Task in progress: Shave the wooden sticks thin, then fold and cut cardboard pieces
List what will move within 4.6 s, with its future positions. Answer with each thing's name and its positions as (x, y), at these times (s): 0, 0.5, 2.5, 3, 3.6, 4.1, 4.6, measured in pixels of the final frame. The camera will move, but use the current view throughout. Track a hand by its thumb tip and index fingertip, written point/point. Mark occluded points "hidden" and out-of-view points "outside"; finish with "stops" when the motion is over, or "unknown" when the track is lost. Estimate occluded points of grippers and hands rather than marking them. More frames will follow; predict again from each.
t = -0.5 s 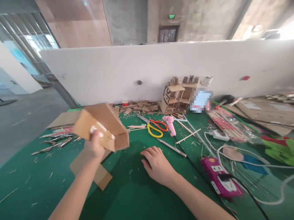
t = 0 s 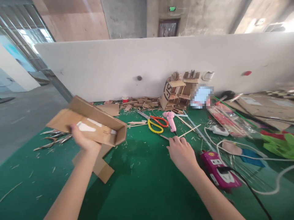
folded cardboard box corner with torn label: (92, 124) (130, 130) (125, 102) (125, 102) (125, 102) (125, 102) hidden
square cardboard sheet: (107, 110) (107, 110) (107, 110) (96, 111) (89, 112) (142, 155) (142, 153)
left hand: (73, 127)/(81, 116) (121, 135)/(121, 124) (120, 105)/(117, 101) unknown
right hand: (169, 146)/(169, 145) (170, 141)/(167, 142) (165, 144)/(157, 134) (165, 144)/(156, 135) (170, 143)/(163, 134) (159, 141)/(157, 135) (157, 142)/(155, 137)

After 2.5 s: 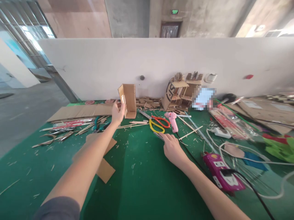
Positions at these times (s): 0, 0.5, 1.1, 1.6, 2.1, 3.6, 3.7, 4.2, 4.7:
folded cardboard box corner with torn label: (128, 101) (129, 101) (129, 101) (129, 101) hidden (140, 118) stops
square cardboard sheet: (101, 110) (96, 110) (93, 109) (148, 154) (147, 152) (146, 158) stops
right hand: (168, 144)/(159, 134) (167, 144)/(159, 134) (173, 143)/(165, 134) (162, 141)/(160, 134) (160, 142)/(158, 136) (149, 135)/(150, 135) stops

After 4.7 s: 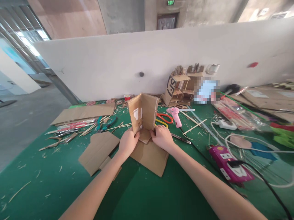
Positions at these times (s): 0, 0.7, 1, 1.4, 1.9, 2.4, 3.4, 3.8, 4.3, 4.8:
folded cardboard box corner with torn label: (143, 115) (133, 113) (105, 113) (108, 111) (118, 106) (122, 107) (141, 116) stops
square cardboard sheet: (151, 154) (151, 154) (147, 152) (147, 153) (151, 166) (149, 163) (141, 158) stops
left hand: (138, 132)/(136, 132) (134, 128)/(133, 129) (124, 123)/(126, 126) (126, 121)/(128, 123) (129, 124)/(129, 127) (131, 125)/(130, 130) (136, 134)/(137, 134) (136, 134)/(135, 137) stops
right hand: (152, 131)/(154, 133) (147, 130)/(150, 134) (147, 137)/(149, 132) (145, 139)/(150, 133) (154, 148)/(162, 140) (138, 155)/(139, 138) (150, 132)/(151, 133) (149, 133)/(150, 133) (150, 133)/(151, 134) (150, 133)/(152, 134)

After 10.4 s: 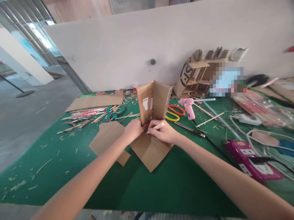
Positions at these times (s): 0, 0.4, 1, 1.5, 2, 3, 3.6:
pale pink pen: (156, 128) (156, 126) (154, 129) (155, 131) (163, 130) (150, 134) (150, 138)
right hand: (150, 129)/(150, 132) (150, 126)/(149, 129) (148, 130)/(148, 131) (150, 132)/(152, 134) (156, 130)/(160, 135) (145, 134)/(145, 133) (147, 136)/(144, 136)

